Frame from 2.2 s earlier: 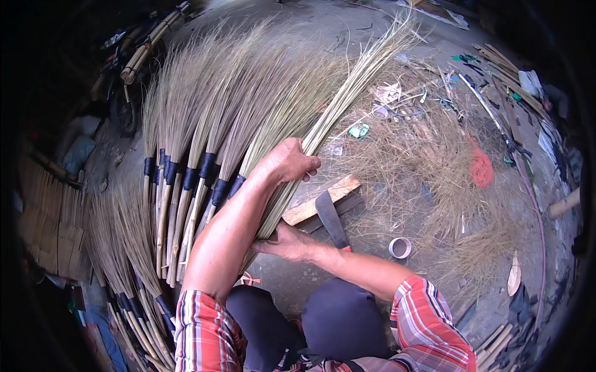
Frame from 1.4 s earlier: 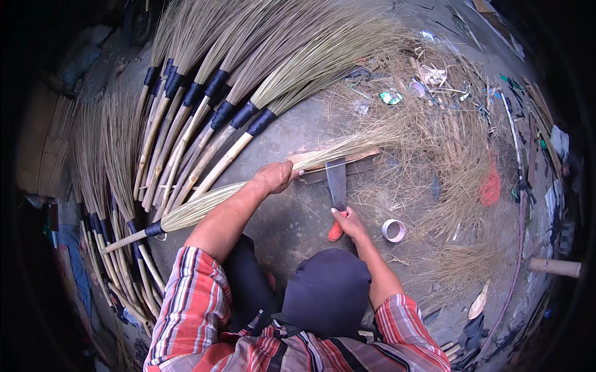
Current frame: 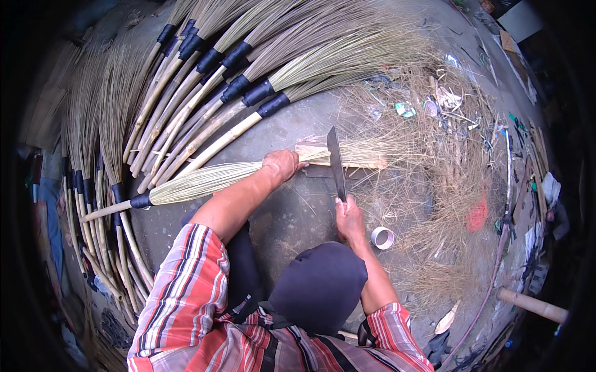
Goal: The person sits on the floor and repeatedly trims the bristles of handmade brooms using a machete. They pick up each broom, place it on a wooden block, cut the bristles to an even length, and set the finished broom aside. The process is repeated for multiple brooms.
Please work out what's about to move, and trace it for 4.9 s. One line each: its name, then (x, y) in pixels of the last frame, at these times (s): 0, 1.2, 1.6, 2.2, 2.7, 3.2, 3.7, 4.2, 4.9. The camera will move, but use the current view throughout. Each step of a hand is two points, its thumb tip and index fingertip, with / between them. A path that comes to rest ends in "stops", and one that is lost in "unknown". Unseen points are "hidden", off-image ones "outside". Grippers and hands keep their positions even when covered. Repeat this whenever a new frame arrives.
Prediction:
grass broom with black binding: (203, 181) (203, 183) (202, 184) (189, 185) (194, 190) (60, 141) (62, 166) stops
grass broom with black binding: (281, 79) (281, 79) (281, 79) (281, 79) (281, 79) (281, 79) (281, 79) (302, 92) (342, 131)
machete with red handle: (339, 177) (336, 180) (343, 168) (337, 197) stops
left hand: (308, 165)/(290, 164) (309, 164)/(293, 160) (307, 161)/(293, 157) (304, 170)/(301, 150) (151, 222)/(146, 187) (73, 191)/(55, 186) (212, 162)/(202, 152) (221, 153)/(215, 140) (267, 169)/(257, 130)
right hand: (340, 199)/(343, 201) (336, 196)/(339, 200) (340, 192)/(345, 195) (317, 177)/(324, 162) (326, 145)/(319, 137) (421, 165)/(412, 161) (395, 226)/(389, 225) (373, 229)/(368, 230) (383, 122)/(367, 108)

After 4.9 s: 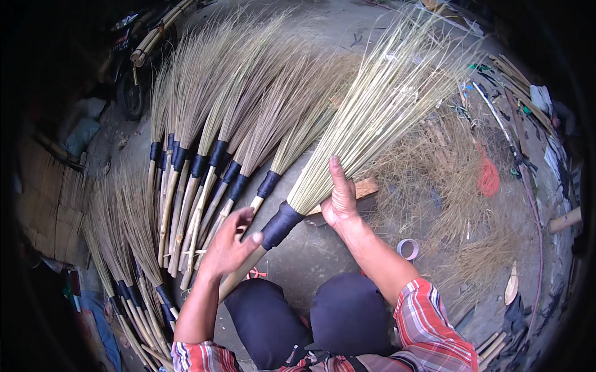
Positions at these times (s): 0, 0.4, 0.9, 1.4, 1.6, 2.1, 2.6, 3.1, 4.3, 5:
grass broom with black binding: (317, 181) (324, 181) (256, 243) (227, 252) (224, 253) (222, 255) (224, 255) (225, 255) (220, 254) (222, 262)
machete with red handle: (345, 235) (345, 235) (348, 236) (351, 237) (365, 227) (345, 211) (346, 194) (366, 185) (343, 226) (345, 236)
left hand: (265, 236)/(250, 210) (355, 166)/(336, 156) (314, 222)/(306, 213) (311, 214)/(299, 218) (313, 213)/(299, 218) (314, 214)/(301, 217) (314, 214)/(301, 217) (313, 214)/(302, 217) (313, 213)/(300, 209) (203, 279)/(195, 270)
right hand: (333, 160)/(325, 154) (278, 230)/(271, 205) (341, 187)/(330, 185) (360, 257)/(362, 256) (373, 248)/(372, 249) (354, 230)/(358, 231) (355, 219)/(358, 222) (356, 219)/(358, 222) (340, 231)/(352, 220) (369, 167)/(362, 166)

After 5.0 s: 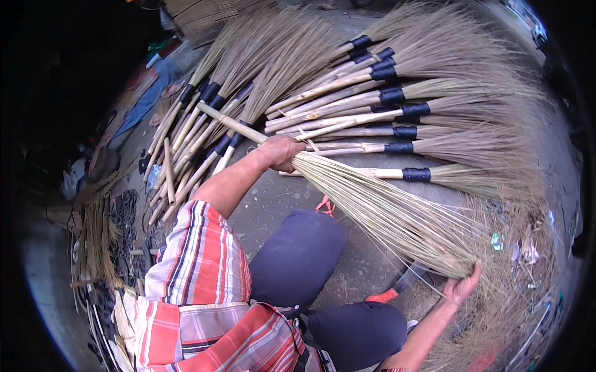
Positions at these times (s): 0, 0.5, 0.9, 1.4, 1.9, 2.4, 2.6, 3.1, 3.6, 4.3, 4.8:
grass broom with black binding: (335, 181) (233, 54) stops
grass broom with thick pale handle: (442, 177) (442, 177) (439, 176) (477, 206) (455, 222) (407, 228) (362, 192) (342, 172) (338, 171) stops
machete with red handle: (405, 281) (405, 281) (405, 281) (405, 281) (405, 281) (405, 281) (405, 281) (413, 281) (456, 278) (450, 261) (459, 269)
left hand: (295, 166)/(299, 153) (259, 62)/(243, 47) (341, 186)/(342, 167) (312, 194)/(312, 177) (497, 263)/(495, 218) (432, 256)/(427, 243) (429, 252)/(429, 239) (418, 233)/(405, 221) stops
right hand: (479, 264)/(475, 256) (433, 295)/(431, 295) (393, 306)/(401, 306) (483, 263)/(480, 241) (453, 227)/(457, 210) (504, 266)/(497, 255) (455, 253)/(451, 242) (397, 295)/(391, 295) (428, 285)/(427, 285) (432, 280)/(426, 284) (431, 278)/(427, 280)

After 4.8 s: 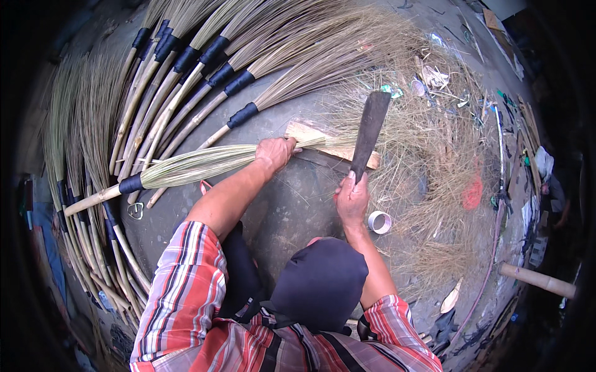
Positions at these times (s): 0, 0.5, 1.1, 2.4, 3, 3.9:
grass broom with thick pale handle: (191, 167) (191, 168) (190, 167) (185, 157) (215, 126) (33, 178)
machete with red handle: (366, 147) (330, 168) (336, 165) (324, 180) stops
left hand: (300, 149)/(287, 147) (302, 148)/(289, 145) (303, 148)/(290, 147) (147, 201)/(122, 158) (176, 178)/(164, 151) (192, 111)/(181, 101)
right hand: (346, 175)/(346, 178) (332, 184)/(334, 188) (333, 189)/(335, 192) (355, 120)/(348, 108) (415, 156)/(390, 151) (373, 172)/(377, 160)

